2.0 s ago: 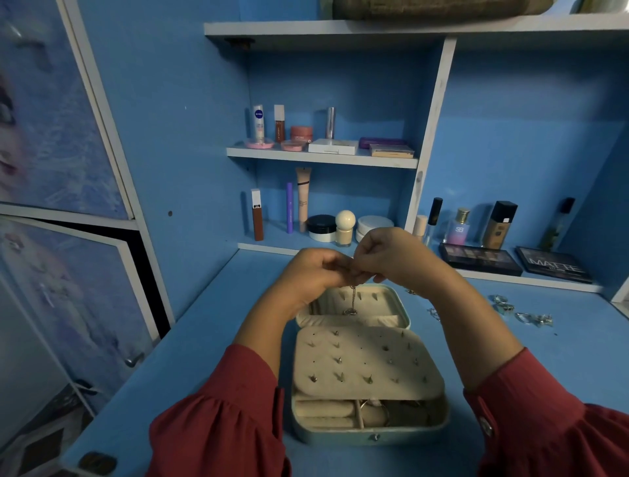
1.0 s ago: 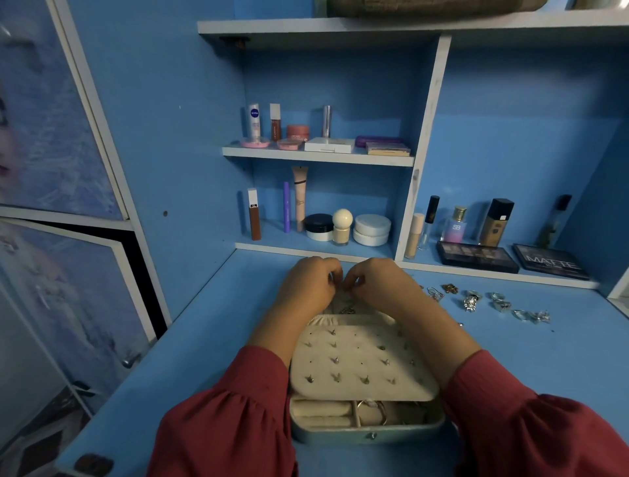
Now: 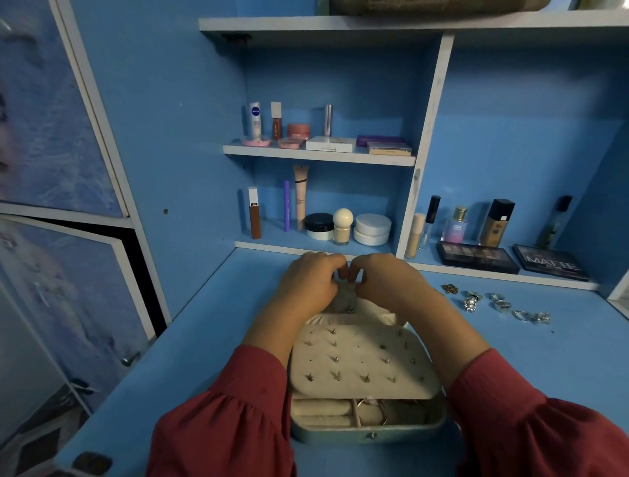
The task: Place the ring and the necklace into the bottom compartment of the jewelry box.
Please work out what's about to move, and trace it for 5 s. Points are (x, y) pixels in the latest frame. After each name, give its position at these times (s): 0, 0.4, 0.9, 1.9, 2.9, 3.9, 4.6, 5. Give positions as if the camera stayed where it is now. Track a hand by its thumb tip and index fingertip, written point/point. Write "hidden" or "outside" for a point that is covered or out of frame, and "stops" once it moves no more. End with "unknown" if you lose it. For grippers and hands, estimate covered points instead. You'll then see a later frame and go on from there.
thin necklace with gold pendant: hidden hidden hidden hidden hidden hidden (390, 261) (355, 272)
left hand: (331, 275)/(343, 273) (331, 281)/(342, 283) (331, 295)/(344, 297) (352, 315)/(344, 313) (339, 314)/(333, 312) (336, 277)/(342, 275) (347, 266)/(352, 257) (354, 267)/(358, 261)
right hand: (358, 288)/(347, 281) (348, 288)/(337, 287) (356, 297)/(346, 296) (353, 303)/(350, 305) (343, 304)/(352, 310) (410, 288)/(410, 285) (398, 239)/(396, 244) (364, 239)/(359, 245)

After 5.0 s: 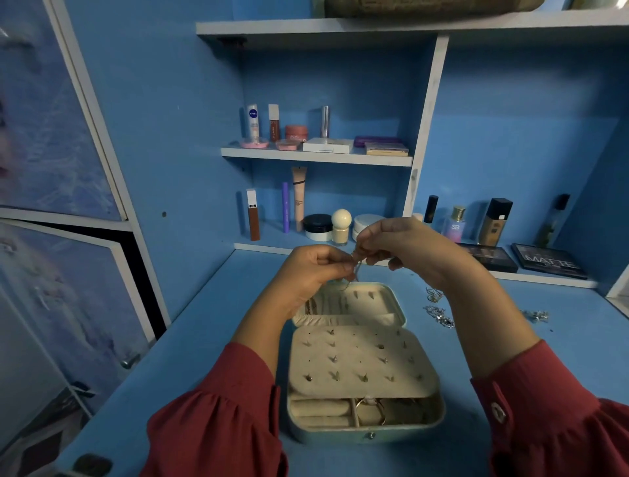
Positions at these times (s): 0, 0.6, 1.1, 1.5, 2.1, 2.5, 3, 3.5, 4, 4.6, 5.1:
thin necklace with gold pendant: (353, 272) (362, 290) (374, 289) (369, 302) (372, 301) (372, 305) (371, 307) (374, 307) (369, 314) hidden hidden
left hand: (352, 267)/(356, 261) (353, 271)/(355, 269) (349, 263)/(345, 258) (343, 277)/(352, 275) (341, 283)/(352, 281) (343, 282)/(354, 283) (345, 292)/(350, 294) (362, 302)/(371, 299) (363, 317)/(368, 307) (366, 305)/(363, 310) (364, 308)/(373, 314)
right hand: (362, 240)/(357, 245) (372, 302)/(375, 304) (371, 257)/(370, 257) (365, 284)/(376, 283) (380, 269)/(366, 272) (368, 283)/(356, 289) (367, 286)/(367, 296) (373, 292)/(369, 301) (369, 319)/(374, 314) (371, 303)/(370, 306) (379, 309)/(373, 315)

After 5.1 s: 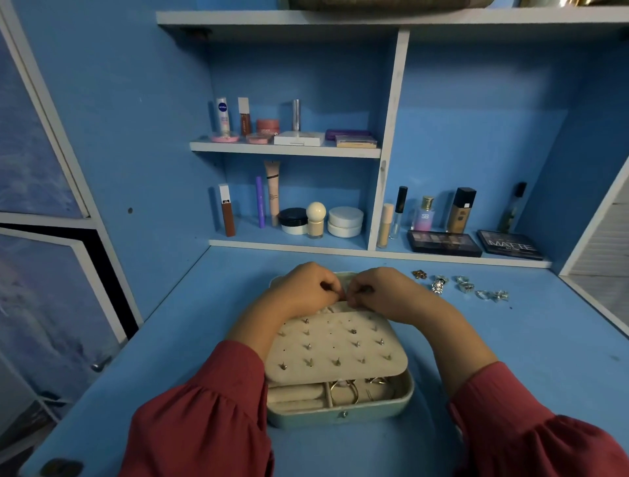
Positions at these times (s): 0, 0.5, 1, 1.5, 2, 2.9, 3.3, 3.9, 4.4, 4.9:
fine silver chain: (405, 282) (405, 282) (405, 282) (405, 282) (405, 282) (405, 282) (406, 282) (374, 270) (361, 265) (359, 281)
left hand: (339, 297)/(347, 302) (340, 301)/(349, 304) (352, 309)/(351, 308) (349, 311)/(351, 305) (340, 309)/(340, 303) (329, 270)/(331, 275) (330, 269)/(333, 271) (338, 267)/(342, 260) (345, 258)/(347, 260) (338, 267)/(342, 270)
right hand: (354, 297)/(347, 303) (360, 298)/(357, 300) (356, 292)/(354, 297) (346, 299)/(355, 305) (344, 298)/(352, 299) (418, 275)/(407, 278) (417, 273)/(418, 275) (386, 234)/(381, 240) (369, 242)/(368, 248) (376, 279)/(373, 287)

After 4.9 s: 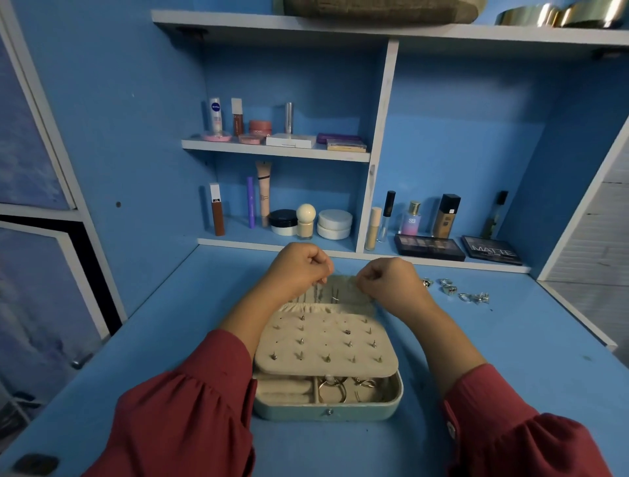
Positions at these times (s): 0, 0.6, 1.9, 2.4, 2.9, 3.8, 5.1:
fine silver chain: (346, 280) (357, 280) (358, 286) (351, 293) (348, 302) hidden (346, 291)
left hand: (326, 267)/(330, 270) (340, 266)/(347, 269) (335, 283)/(348, 289) (333, 289)/(346, 280) (343, 303)/(348, 302) (334, 297)/(345, 299) (337, 299)/(347, 281)
right hand: (363, 279)/(359, 287) (376, 281)/(377, 283) (376, 286)/(378, 289) (358, 289)/(355, 281) (361, 303)/(346, 297) (355, 298)/(347, 303) (345, 285)/(344, 290)

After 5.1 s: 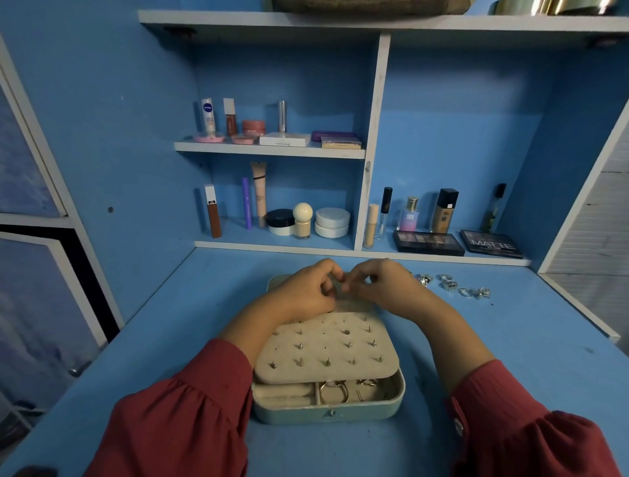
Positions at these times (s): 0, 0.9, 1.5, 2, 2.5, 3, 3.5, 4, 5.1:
silver necklace with round pendant: hidden hidden (395, 296) (373, 273) (356, 250) (351, 244) (357, 250) (365, 254) (365, 270)
left hand: (336, 298)/(345, 280) (333, 293)/(342, 280) (332, 290)/(343, 277) (324, 270)/(334, 260) (347, 283)/(358, 261) (341, 273)/(339, 272) (337, 271)/(342, 268) (344, 297)/(353, 295) (363, 268)/(364, 258)
right hand: (343, 284)/(342, 289) (353, 264)/(347, 279) (389, 290)/(390, 294) (395, 230)/(385, 239) (363, 226)/(357, 233) (396, 201)/(388, 207) (432, 196)/(426, 198) (413, 205)/(400, 208) (372, 244)/(364, 248)

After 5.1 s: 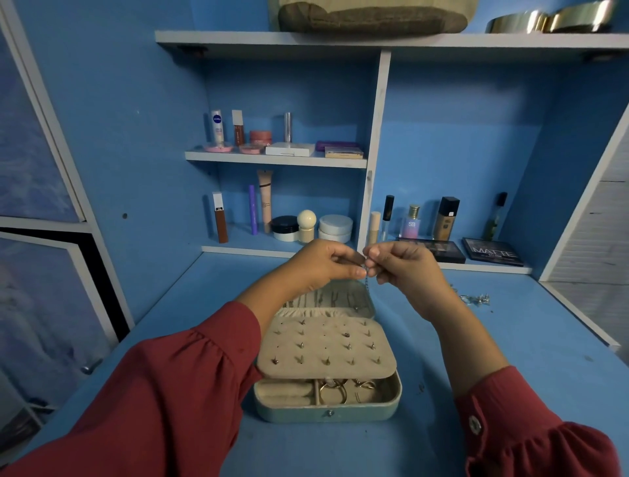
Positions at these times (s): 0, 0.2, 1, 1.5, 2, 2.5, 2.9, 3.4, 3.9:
silver necklace with round pendant: (366, 275) (364, 277) (356, 287) (356, 286) (359, 282) (358, 280) (356, 279) (355, 299) (355, 299)
left hand: (364, 274)/(365, 264) (366, 271)/(363, 269) (348, 269)/(352, 273) (354, 258)/(351, 265) (354, 252)/(354, 257) (360, 280)/(354, 260) (351, 273)/(345, 257) (338, 282)/(349, 289) (332, 282)/(342, 290)
right hand: (372, 251)/(364, 254) (371, 250)/(362, 255) (357, 278)/(358, 271) (364, 278)/(357, 272) (362, 265)/(368, 257) (362, 266)/(368, 257) (363, 272)/(367, 258) (363, 288)/(349, 285) (358, 279)/(351, 278)

